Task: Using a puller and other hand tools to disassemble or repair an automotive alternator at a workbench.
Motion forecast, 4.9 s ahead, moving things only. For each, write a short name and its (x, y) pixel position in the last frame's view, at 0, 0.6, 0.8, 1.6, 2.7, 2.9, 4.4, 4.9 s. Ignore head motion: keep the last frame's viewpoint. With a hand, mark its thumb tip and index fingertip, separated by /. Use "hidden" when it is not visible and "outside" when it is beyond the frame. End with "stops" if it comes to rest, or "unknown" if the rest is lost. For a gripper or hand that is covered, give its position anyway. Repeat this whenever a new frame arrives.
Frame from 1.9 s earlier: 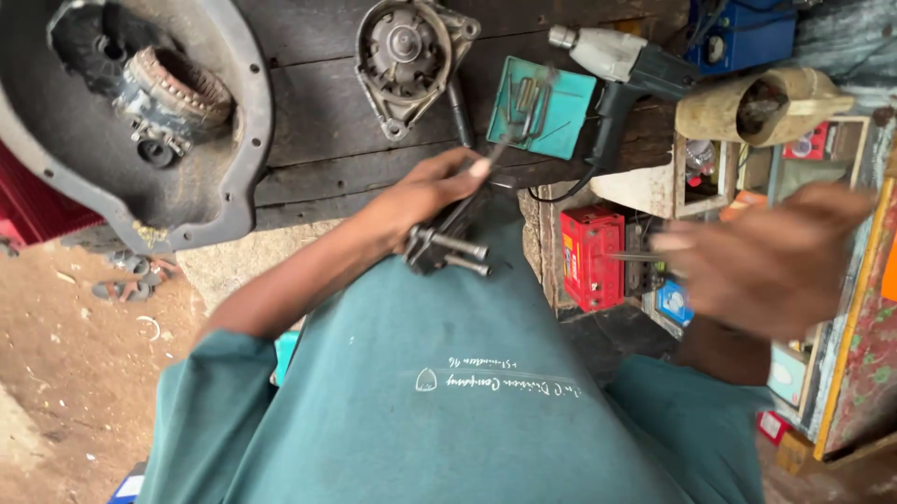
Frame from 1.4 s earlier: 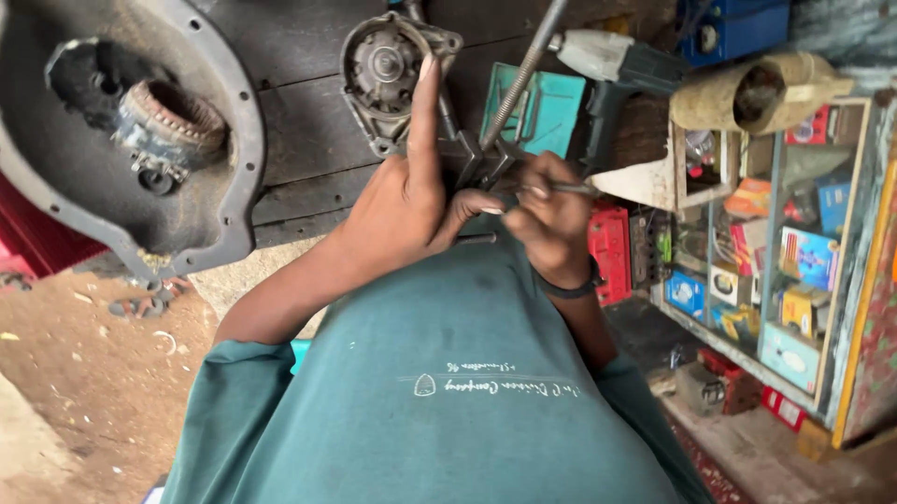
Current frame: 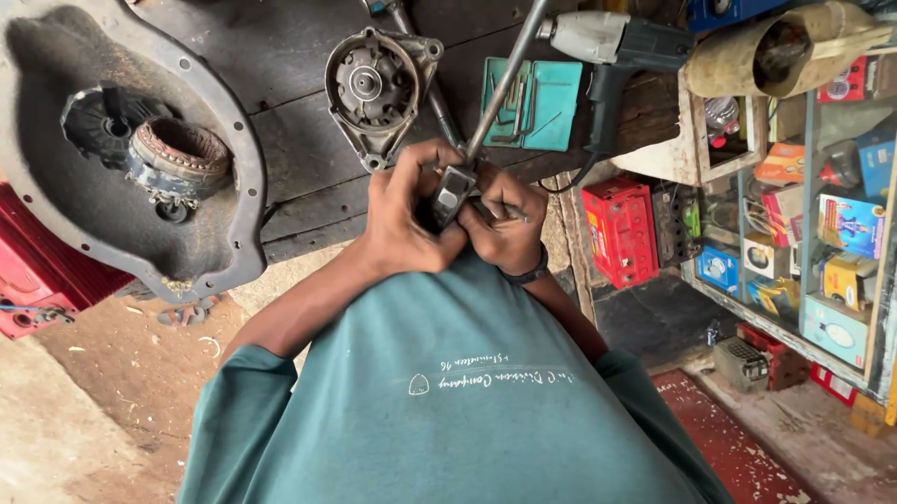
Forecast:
steel two-jaw puller with long threaded screw: (461, 175) (388, 158) (366, 154) (314, 184) (311, 133) (298, 131) (318, 154) (374, 203)
hammer with blue-marked steel head: (439, 104) (439, 104) (439, 104) (449, 93) (468, 206) (629, 335) (595, 228) (499, 76)
dark L-shaped hex key: (513, 213) (500, 29) hidden hidden (394, 21) stops
left hand: (450, 213)/(448, 151) (398, 171)/(369, 145) (379, 175)/(344, 129) (303, 183)/(313, 153) (322, 151)/(310, 117) (309, 152)/(291, 114) (335, 178)/(315, 109) (390, 244)/(396, 186)
right hand: (459, 199)/(490, 212) (491, 45)/(500, 30) (452, 55)/(461, 29) (449, 104)/(436, 88) (491, 253)/(490, 221) (508, 263)/(506, 217) (581, 253)/(564, 225) (479, 66)/(487, 73)

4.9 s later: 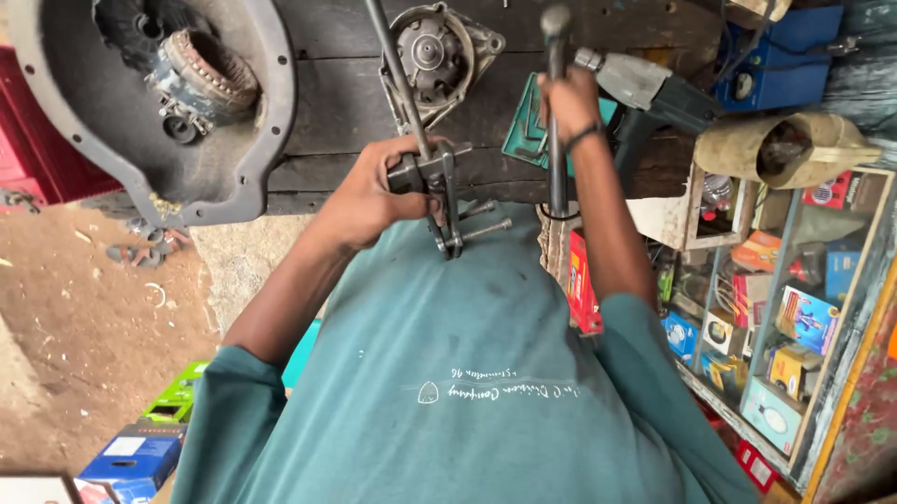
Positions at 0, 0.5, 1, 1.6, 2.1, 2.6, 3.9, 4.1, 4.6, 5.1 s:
steel two-jaw puller with long threaded screw: (428, 165) (425, 166) (460, 155) (442, 153) (448, 153) (461, 171) (438, 134) (438, 137) (440, 131) (482, 124)
hammer with blue-marked steel head: (556, 91) (547, 53) (546, 83) stops
left hand: (429, 210)/(453, 156) (428, 232)/(465, 137) (467, 189)/(499, 146) (452, 213)/(465, 174) (447, 224)/(484, 147) (395, 188)/(480, 166) (452, 161)/(451, 159) (449, 156)/(447, 170) (451, 128)/(452, 162) (492, 129)/(498, 122)
right hand: (539, 76)/(544, 85) (566, 49)/(571, 22) (678, 145)/(684, 108) (596, 149)/(602, 127) (565, 194)/(579, 155) (503, 184)/(513, 130) (470, 210)/(478, 210) (469, 217)/(479, 215) (479, 220)/(494, 209) (513, 213)/(521, 202)

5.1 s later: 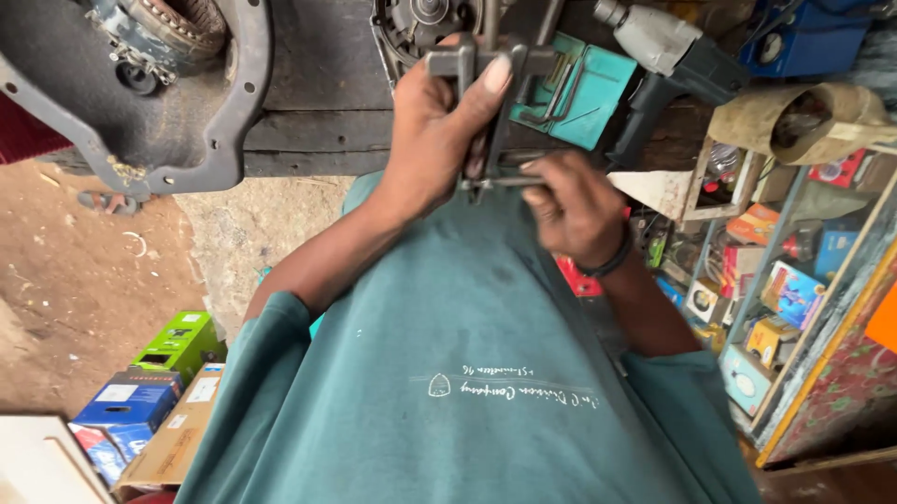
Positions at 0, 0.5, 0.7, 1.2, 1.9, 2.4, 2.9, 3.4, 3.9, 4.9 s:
steel two-jaw puller with long threaded screw: (491, 67) (562, 138) (591, 104) (608, 141) (607, 132) (584, 74) (582, 65) (589, 119) (586, 94) (567, 88)
left hand: (505, 72)/(510, 64) (581, 194)/(578, 125) (605, 132)/(593, 113) (627, 192)/(627, 131) (644, 155)/(614, 135) (605, 66)/(591, 97) (607, 61)/(586, 93) (616, 155)/(606, 119) (604, 94)/(586, 110) (592, 113)/(577, 97)
right hand: (523, 174)/(531, 161) (520, 189)/(525, 194) (557, 213)/(568, 189) (573, 205)/(553, 200) (566, 216)/(545, 231) (572, 207)/(578, 188) (565, 186)/(569, 172) (549, 173)/(527, 202) (541, 211)/(554, 205) (550, 191)/(539, 204)

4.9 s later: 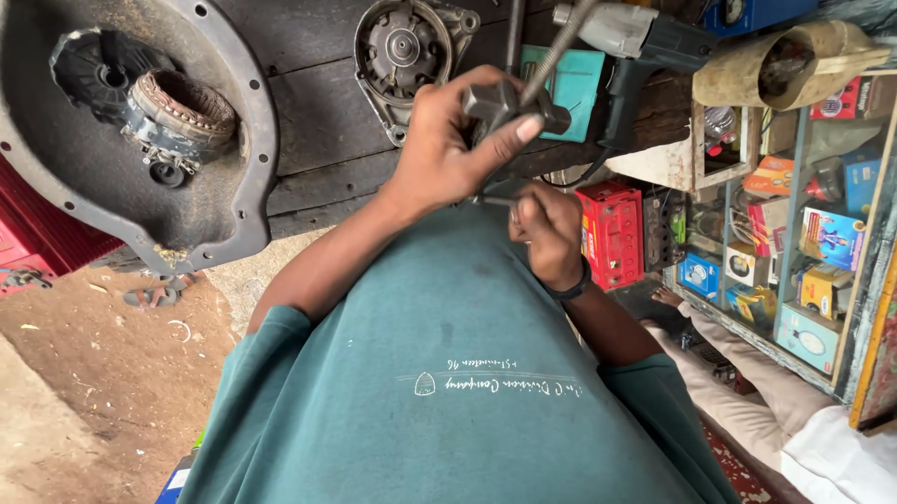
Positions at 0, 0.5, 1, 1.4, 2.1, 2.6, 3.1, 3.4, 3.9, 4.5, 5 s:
steel two-jaw puller with long threaded screw: (516, 109) (536, 130) (539, 143) (502, 74) (479, 92) (496, 135) (471, 184) (471, 224) (477, 225) (445, 218) (428, 212)
left hand: (536, 127)/(522, 115) (556, 157)/(557, 115) (559, 165)/(560, 128) (519, 69)/(516, 88) (486, 90)/(483, 93) (499, 164)/(484, 127) (446, 195)/(464, 173) (449, 230)/(465, 212) (458, 241)/(462, 223) (451, 221)/(455, 213) (446, 224)/(450, 232)
right hand: (524, 202)/(519, 215) (519, 178)/(506, 194) (520, 169)/(527, 215) (547, 189)/(533, 196) (478, 213)/(476, 195) (474, 197)/(482, 189) (531, 190)/(531, 163) (513, 252)/(518, 225) (523, 270)/(515, 264) (466, 253)/(471, 260) (538, 78)/(539, 80)

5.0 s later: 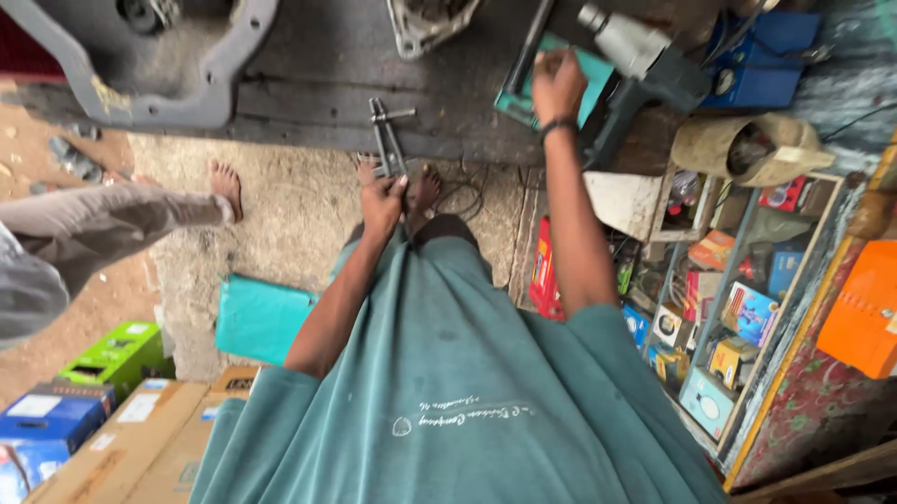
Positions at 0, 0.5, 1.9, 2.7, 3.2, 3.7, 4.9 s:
steel two-jaw puller with long threaded screw: (391, 161) (388, 141) (372, 123) (378, 128) (379, 132) (380, 140) (391, 154)
hammer with blue-marked steel head: (533, 39) (579, 2) (456, 155) (431, 156) (437, 158) (430, 193) (450, 245)
left hand: (405, 178)/(407, 189) (373, 159)/(371, 152) (362, 141)/(355, 132) (357, 147)/(358, 142) (353, 156)/(357, 147) (358, 154)/(359, 149) (368, 163)/(370, 157)
right hand: (539, 61)/(538, 66) outside/(569, 2) (449, 175)/(465, 171) (433, 173)/(449, 163) (435, 183)/(452, 178) (433, 211)/(448, 204) (450, 250)/(464, 240)

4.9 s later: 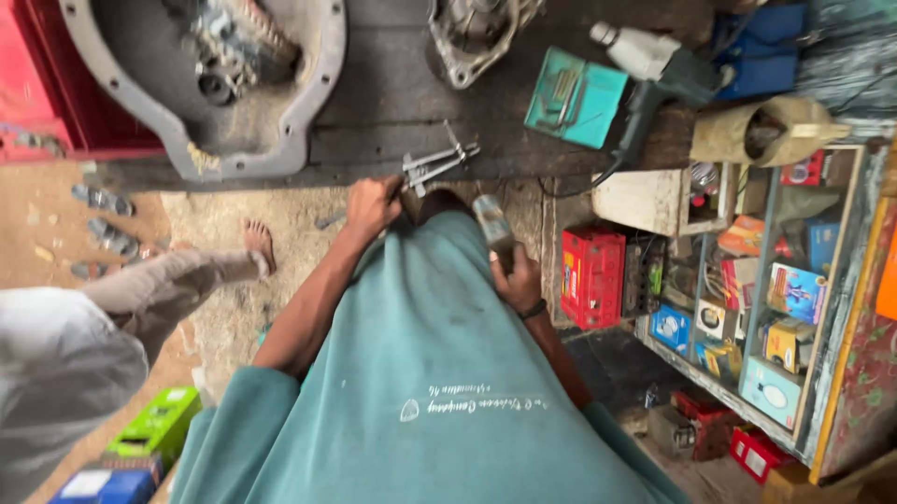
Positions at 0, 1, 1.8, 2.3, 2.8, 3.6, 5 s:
steel two-jaw puller with long threaded screw: (421, 174) (438, 142) (471, 93) (492, 106) (519, 109) (486, 97) outside
hammer with blue-marked steel head: (498, 238) (543, 167) (584, 89) (594, 90) (605, 81) (601, 98) (658, 8)
left hand: (401, 186)/(401, 180) (423, 150)/(417, 143) (480, 106)/(462, 66) (490, 119)/(478, 88) (529, 102)/(509, 84) (489, 103)/(477, 88) outside
right hand: (492, 251)/(503, 239) (531, 183)/(534, 195) (579, 117)/(586, 134) (588, 114)/(596, 127) (604, 97)/(601, 112) (599, 114)/(594, 123) (648, 47)/(658, 44)

